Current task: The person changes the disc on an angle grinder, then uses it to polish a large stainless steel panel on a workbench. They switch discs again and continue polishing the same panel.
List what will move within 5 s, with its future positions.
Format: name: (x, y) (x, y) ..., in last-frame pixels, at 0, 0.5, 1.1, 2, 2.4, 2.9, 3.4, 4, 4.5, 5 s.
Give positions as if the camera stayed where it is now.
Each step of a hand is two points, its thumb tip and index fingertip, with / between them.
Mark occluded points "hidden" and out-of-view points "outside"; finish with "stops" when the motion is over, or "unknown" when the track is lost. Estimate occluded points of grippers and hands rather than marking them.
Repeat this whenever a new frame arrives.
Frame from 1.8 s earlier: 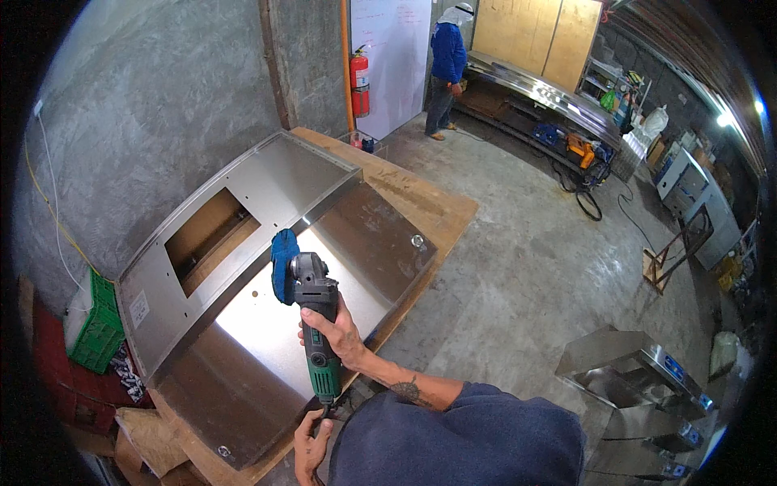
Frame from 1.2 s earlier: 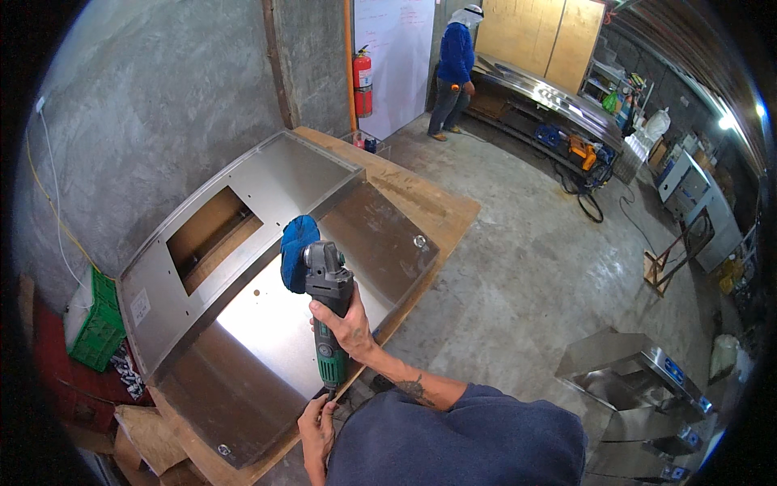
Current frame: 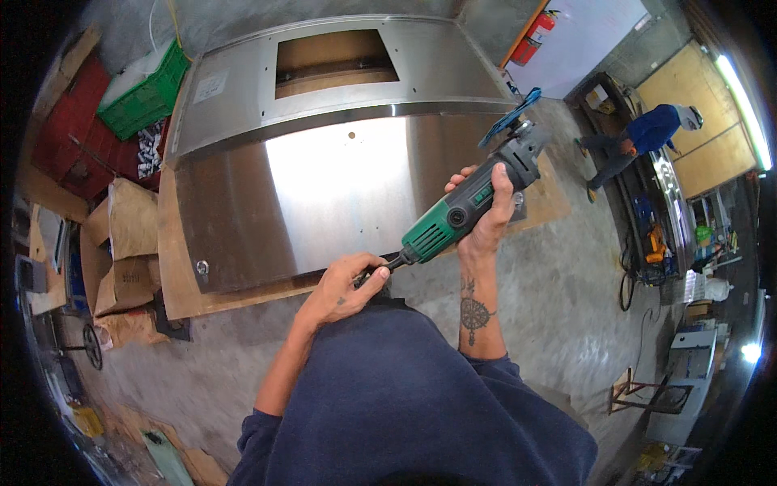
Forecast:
green and black corded angle grinder with blue disc: (474, 197) (484, 215) (497, 239) (455, 184) (466, 171) (488, 173) (508, 210) (498, 212) (499, 144) outside
left hand: (387, 271)/(385, 268) (331, 212)/(330, 208) (295, 114)/(290, 107) (429, 259)/(414, 214) (417, 252)/(422, 188) (416, 247)/(444, 197) (456, 273)/(483, 224) (451, 286)/(470, 234) (297, 323)/(296, 315) (243, 370)/(248, 370)
right hand: (499, 168)/(485, 164) (497, 196)/(481, 197) (507, 227)/(504, 231) (463, 173)/(464, 166) (474, 159)/(472, 152) (489, 168)/(489, 167) (518, 196)/(505, 198) (500, 202)/(503, 194) (517, 112)/(495, 113) outside

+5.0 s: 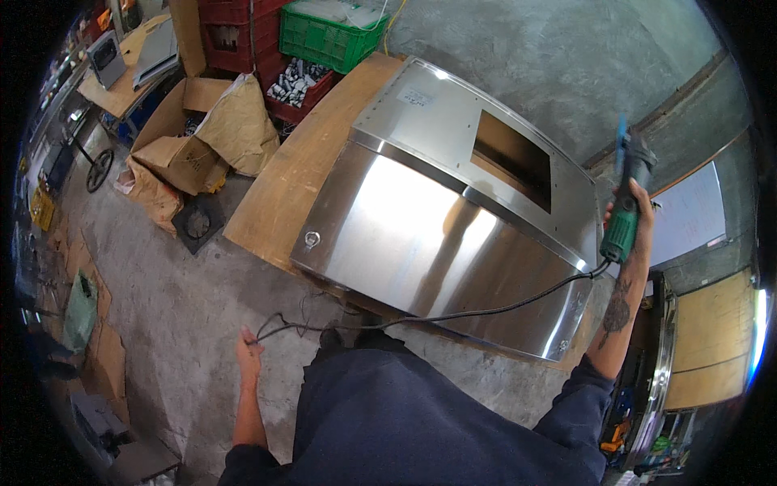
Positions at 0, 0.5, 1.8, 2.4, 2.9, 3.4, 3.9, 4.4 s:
green and black corded angle grinder with blue disc: (628, 197) (503, 111) (462, 72) (458, 71) (455, 71) (479, 82) (503, 99) (535, 122)
left hand: (250, 333)/(253, 336) (318, 246)/(313, 257) (320, 243)/(320, 258) unknown
right hand: (632, 182)/(621, 185) (495, 101)/(497, 113) (450, 62)/(454, 76) (446, 60)/(450, 75) (441, 58)/(446, 74) (466, 70)/(470, 87) (493, 88)/(496, 104) (526, 111)/(528, 125)

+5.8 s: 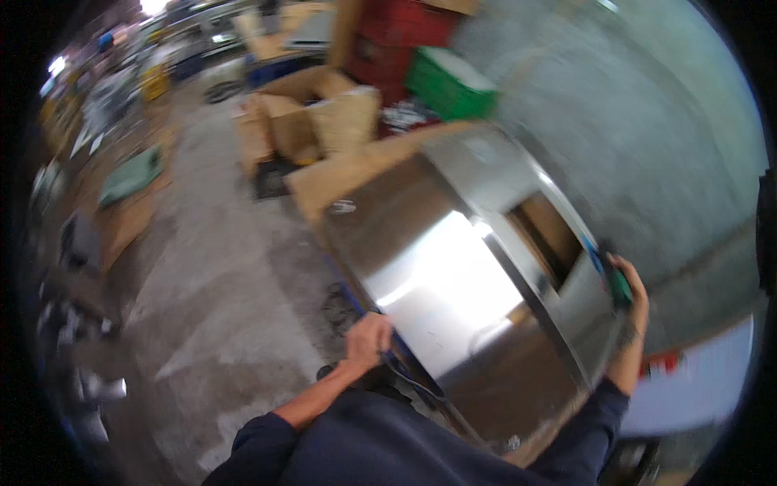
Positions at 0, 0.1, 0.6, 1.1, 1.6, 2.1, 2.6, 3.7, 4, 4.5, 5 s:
green and black corded angle grinder with blue disc: (612, 275) (614, 277) (616, 272) (613, 254) (609, 249) (606, 242) (616, 261) (630, 297) (633, 299) (656, 288) (562, 223)
left hand: (389, 327)/(388, 330) (398, 320)/(397, 324) (421, 290)/(413, 298) (419, 291)/(410, 301) (416, 292)/(408, 301) (417, 292)/(409, 300) (416, 291)/(409, 299) (417, 289)/(408, 300) (415, 289)/(406, 299) (423, 287)/(414, 296) (391, 247)/(385, 256)
right hand: (622, 271)/(618, 264) (619, 263)/(613, 272) (613, 258)/(609, 269) (611, 241)/(605, 251) (607, 235)/(602, 246) (602, 228)/(598, 240) (612, 246)/(608, 257) (629, 281)/(624, 292) (630, 288)/(627, 299) (657, 277)/(652, 287) (553, 226)/(560, 223)

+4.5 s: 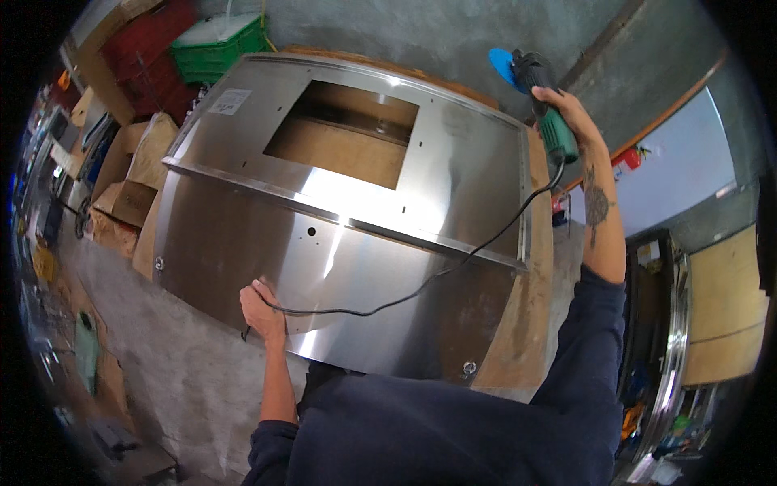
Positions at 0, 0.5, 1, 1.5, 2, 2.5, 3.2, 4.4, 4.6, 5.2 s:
green and black corded angle grinder with blue disc: (546, 107) (324, 119) (222, 131) (222, 137) (219, 141) (218, 144) (245, 155) (416, 210) (450, 220) (512, 239)
left hand: (259, 281)/(261, 292) (212, 266)/(215, 276) (217, 256)/(216, 265) (217, 258)/(216, 268) (217, 256)/(216, 267) (215, 256)/(215, 266) (209, 266)/(213, 275) (300, 384)/(310, 386) (313, 381)/(320, 383) (337, 372)/(342, 376)
right hand: (536, 93)/(540, 108) (309, 134)/(329, 118) (217, 149)/(229, 115) (219, 154)/(228, 120) (218, 157)/(224, 123) (217, 161)/(224, 128) (247, 172)/(252, 134) (423, 234)/(421, 188) (456, 245)/(455, 200) (512, 263)/(514, 222)

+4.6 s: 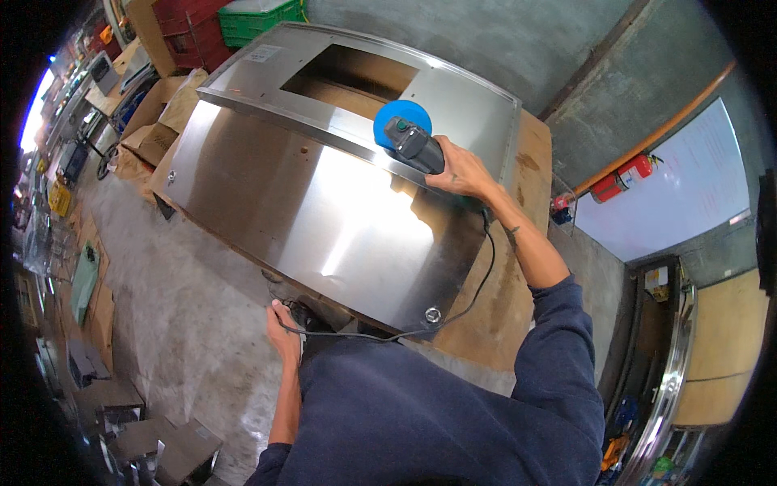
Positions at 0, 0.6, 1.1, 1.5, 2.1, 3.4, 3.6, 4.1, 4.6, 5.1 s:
green and black corded angle grinder with blue disc: (427, 156) (490, 184) (514, 199) (550, 187) (328, 224) (170, 334) (170, 337) (177, 336) (176, 345) (161, 347)
left hand: (276, 302)/(284, 311) (300, 295)/(306, 306) (315, 294)/(319, 307) (285, 319)/(282, 322) (329, 327)/(300, 279) (124, 420)/(116, 406) unknown
right hand: (430, 178)/(436, 140) (489, 208)/(494, 170) (515, 223)/(520, 185) (533, 193)/(548, 172) (304, 235)/(320, 212) (165, 351)/(172, 327) (162, 357)/(167, 328) (170, 358)/(174, 327) (169, 364)/(173, 333) (154, 360)/(158, 351)

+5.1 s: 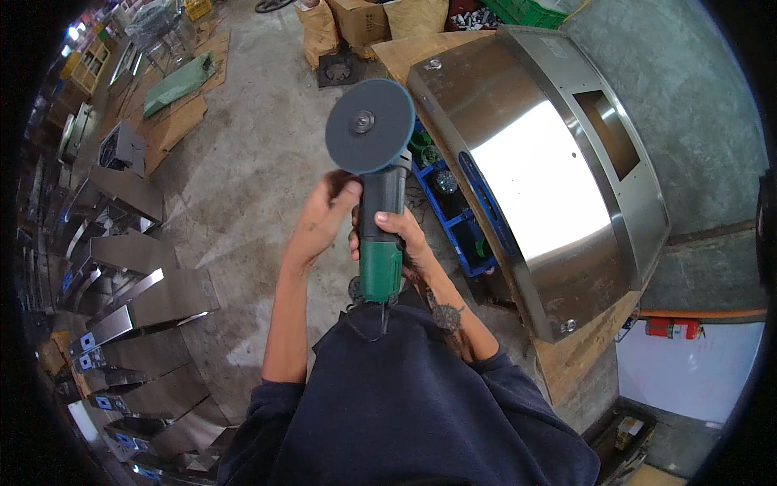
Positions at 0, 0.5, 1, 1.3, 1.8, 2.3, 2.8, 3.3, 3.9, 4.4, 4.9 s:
green and black corded angle grinder with blue disc: (381, 207) (301, 180) (305, 211) (310, 226) (306, 251) (307, 254) (306, 252) (303, 251) (336, 274) (361, 282) (365, 276)
left hand: (344, 180)/(347, 177) (315, 156)/(313, 139) (255, 172)/(309, 170) (256, 188)/(308, 185) (244, 224)/(296, 212) (247, 229)/(295, 214) (240, 230)/(282, 205) (259, 231)/(288, 201) (283, 237)/(311, 214) (301, 244)/(350, 226) (307, 237)/(360, 225)
right hand: (380, 216)/(363, 206) (302, 229)/(324, 194) (315, 261)/(312, 231) (327, 272)/(317, 241) (332, 291)/(313, 262) (330, 290)/(315, 268) (332, 282)/(335, 235) (294, 214)/(302, 167) (327, 239)/(316, 191) (346, 215)/(341, 193) (348, 215)/(342, 204)

